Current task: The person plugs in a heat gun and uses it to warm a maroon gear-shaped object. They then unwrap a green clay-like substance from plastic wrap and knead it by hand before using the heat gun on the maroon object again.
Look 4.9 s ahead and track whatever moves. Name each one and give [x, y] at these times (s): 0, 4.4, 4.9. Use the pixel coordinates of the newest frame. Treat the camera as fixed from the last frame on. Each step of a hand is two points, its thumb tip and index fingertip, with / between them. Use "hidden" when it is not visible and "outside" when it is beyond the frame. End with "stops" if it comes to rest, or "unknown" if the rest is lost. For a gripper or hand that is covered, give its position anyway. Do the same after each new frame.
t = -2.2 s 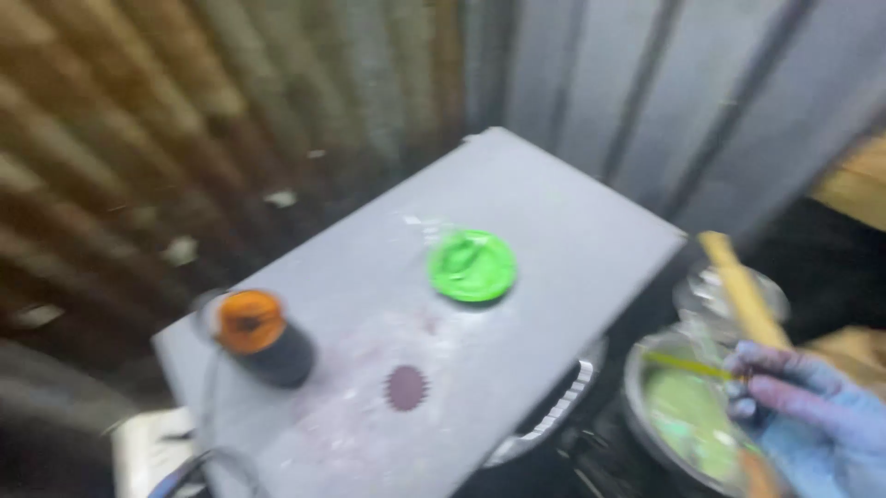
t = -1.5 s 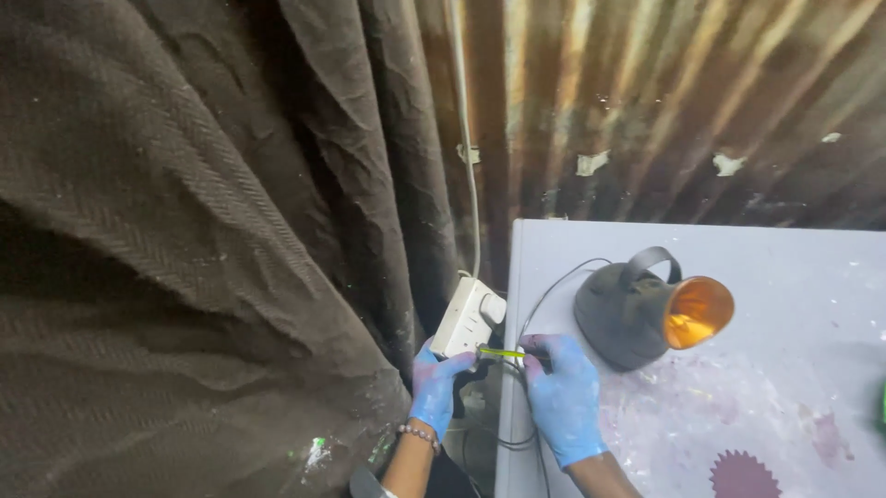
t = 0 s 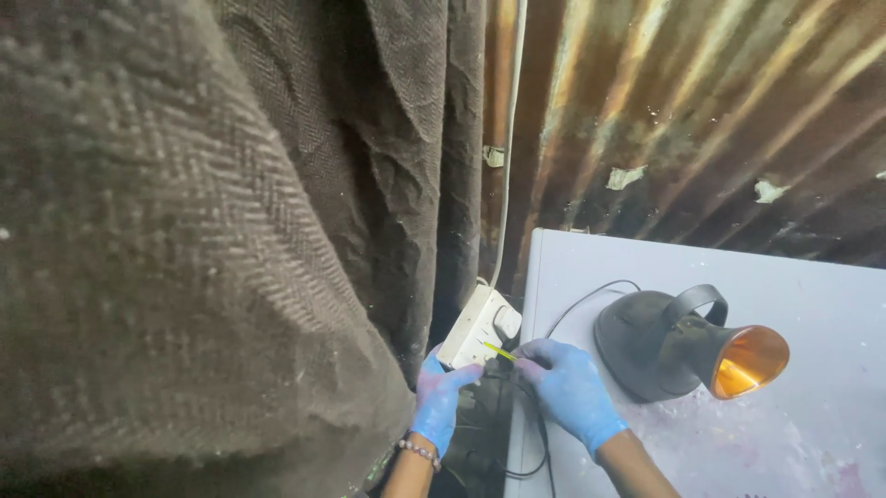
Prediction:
right hand: [521, 365]/[513, 368] outside outside

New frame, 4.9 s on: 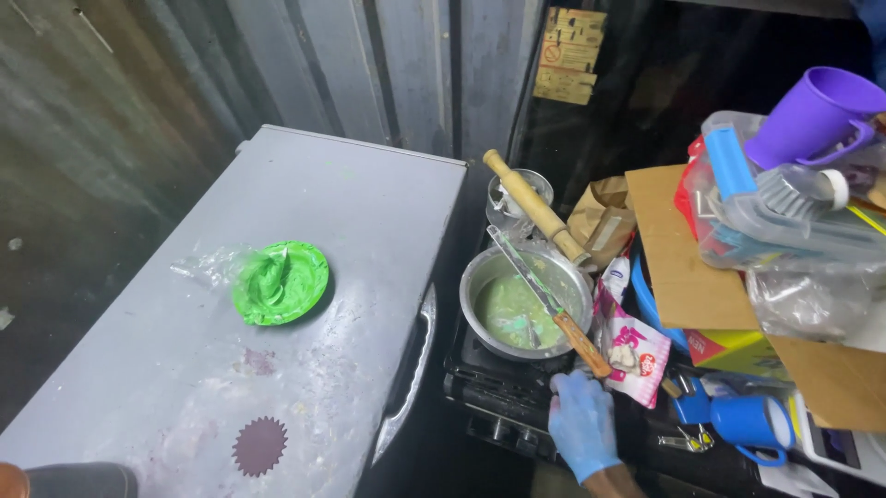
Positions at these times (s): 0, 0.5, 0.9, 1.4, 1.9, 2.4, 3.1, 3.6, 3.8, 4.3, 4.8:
clear-handled screwdriver: hidden [471, 416] outside outside outside outside outside outside outside hidden hidden
right hand: [559, 398]/[558, 394] [519, 419]/[495, 403] outside outside outside outside outside outside outside outside outside

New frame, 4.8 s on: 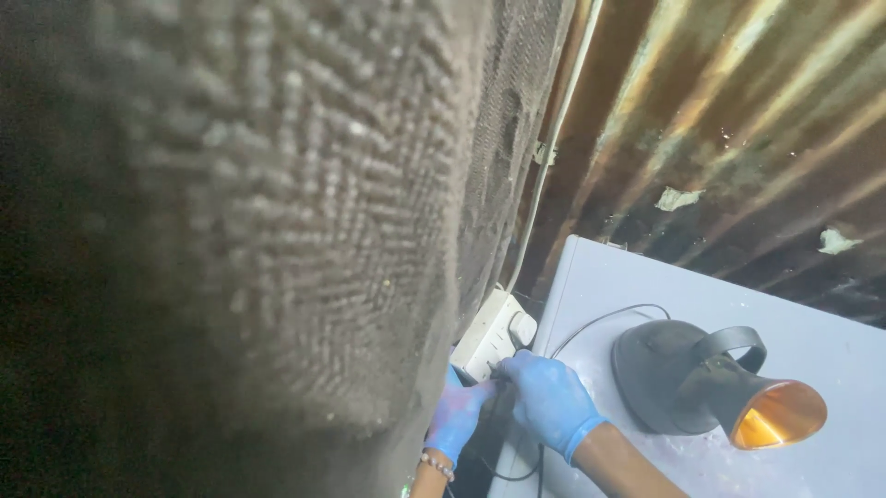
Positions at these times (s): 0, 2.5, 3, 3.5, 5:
black heat gun with orange nozzle: [699, 380] [699, 380] [699, 380] [720, 396] [705, 403]
white power strip: [491, 336] [485, 278] [489, 281] [505, 269] [505, 269]
black plug with cord: [500, 371] [508, 303] [509, 306] [511, 292] [511, 292]
left hand: [511, 377]/[490, 346] [491, 298]/[470, 291] [493, 304]/[476, 288] [720, 470]/[671, 345] unknown

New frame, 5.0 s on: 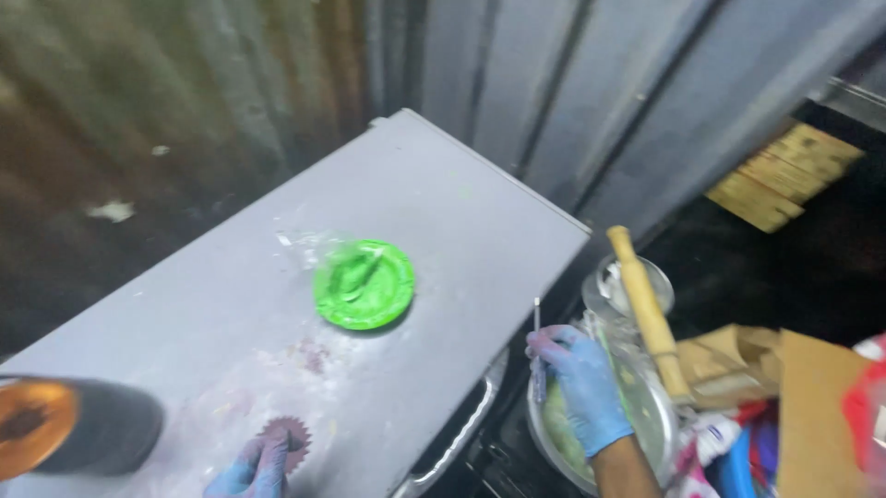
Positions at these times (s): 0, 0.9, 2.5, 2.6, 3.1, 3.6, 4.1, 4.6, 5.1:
maroon gear-shaped cutout: [287, 443] hidden [288, 443] [288, 445] [329, 472] outside [387, 482] [387, 481] [365, 473]
right hand: [532, 337]/[533, 347] outside unknown

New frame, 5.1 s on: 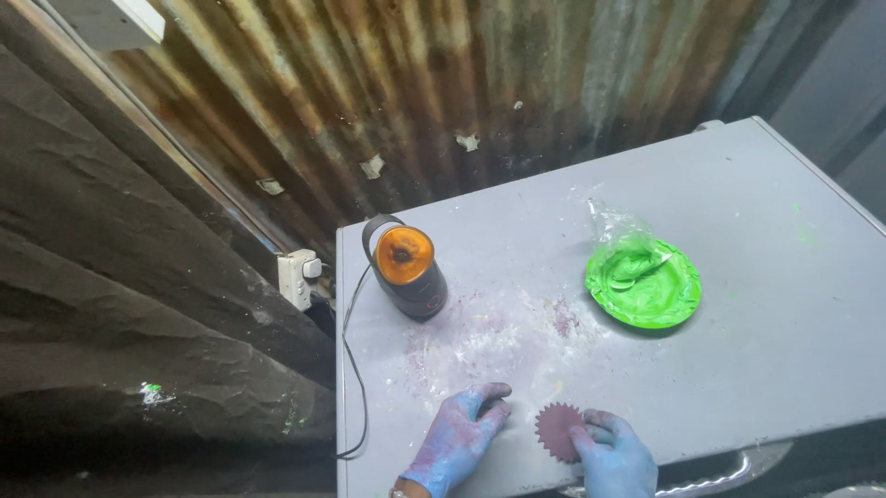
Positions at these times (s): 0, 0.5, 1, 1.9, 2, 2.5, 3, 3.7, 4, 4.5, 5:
black heat gun with orange nozzle: [410, 270] [410, 270] [410, 270] [396, 295] [399, 296] [408, 305] stops
maroon gear-shaped cutout: [561, 432] [564, 412] [573, 384] [496, 265] [494, 254] [468, 235] [457, 237] [462, 243] [475, 245] [483, 247] [472, 248]
left hand: [505, 407]/[510, 390] [400, 340]/[403, 323] [359, 244]/[357, 231] [357, 253]/[370, 262] [357, 256]/[375, 262] [331, 326]/[352, 320] [337, 369]/[356, 357] [355, 291]/[355, 262] [407, 299]/[390, 277] [406, 306]/[418, 284] [412, 279]/[426, 249]
right hand: [575, 430]/[587, 418] [581, 420]/[584, 411] [602, 389]/[584, 373] [539, 261]/[504, 245] [540, 244]/[503, 235] [519, 216]/[470, 211] [503, 217]/[458, 215] [506, 222]/[466, 222] [523, 227]/[481, 226] [532, 231]/[489, 230] [517, 228]/[477, 230]

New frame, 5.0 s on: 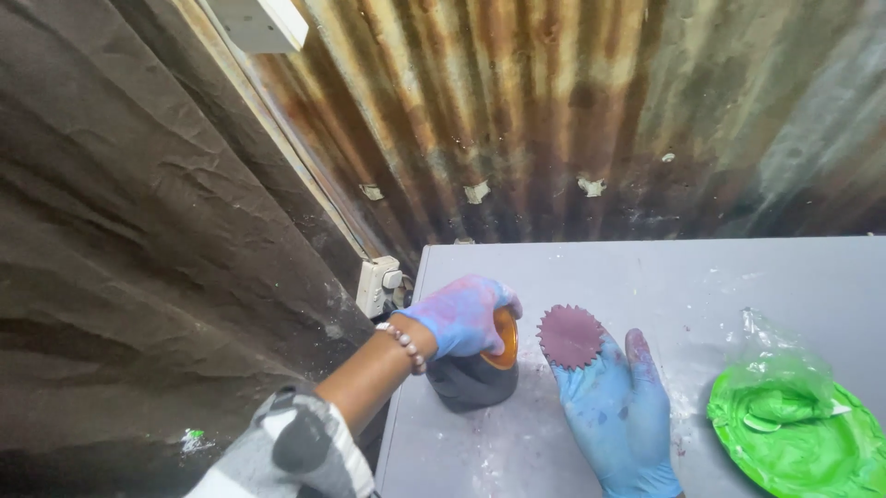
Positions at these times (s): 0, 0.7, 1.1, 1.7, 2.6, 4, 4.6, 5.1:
left hand: [491, 349]/[514, 315] [487, 305]/[498, 309] [485, 307]/[492, 311] [502, 317]/[490, 310] [504, 373]/[495, 336] [517, 366]/[507, 375] [494, 383]/[498, 374] [457, 345]/[461, 331]
right hand: [635, 333]/[581, 314] [634, 337]/[579, 319] [617, 324]/[563, 306] [627, 334]/[572, 314] [630, 342]/[576, 320] [642, 347]/[585, 328] stops

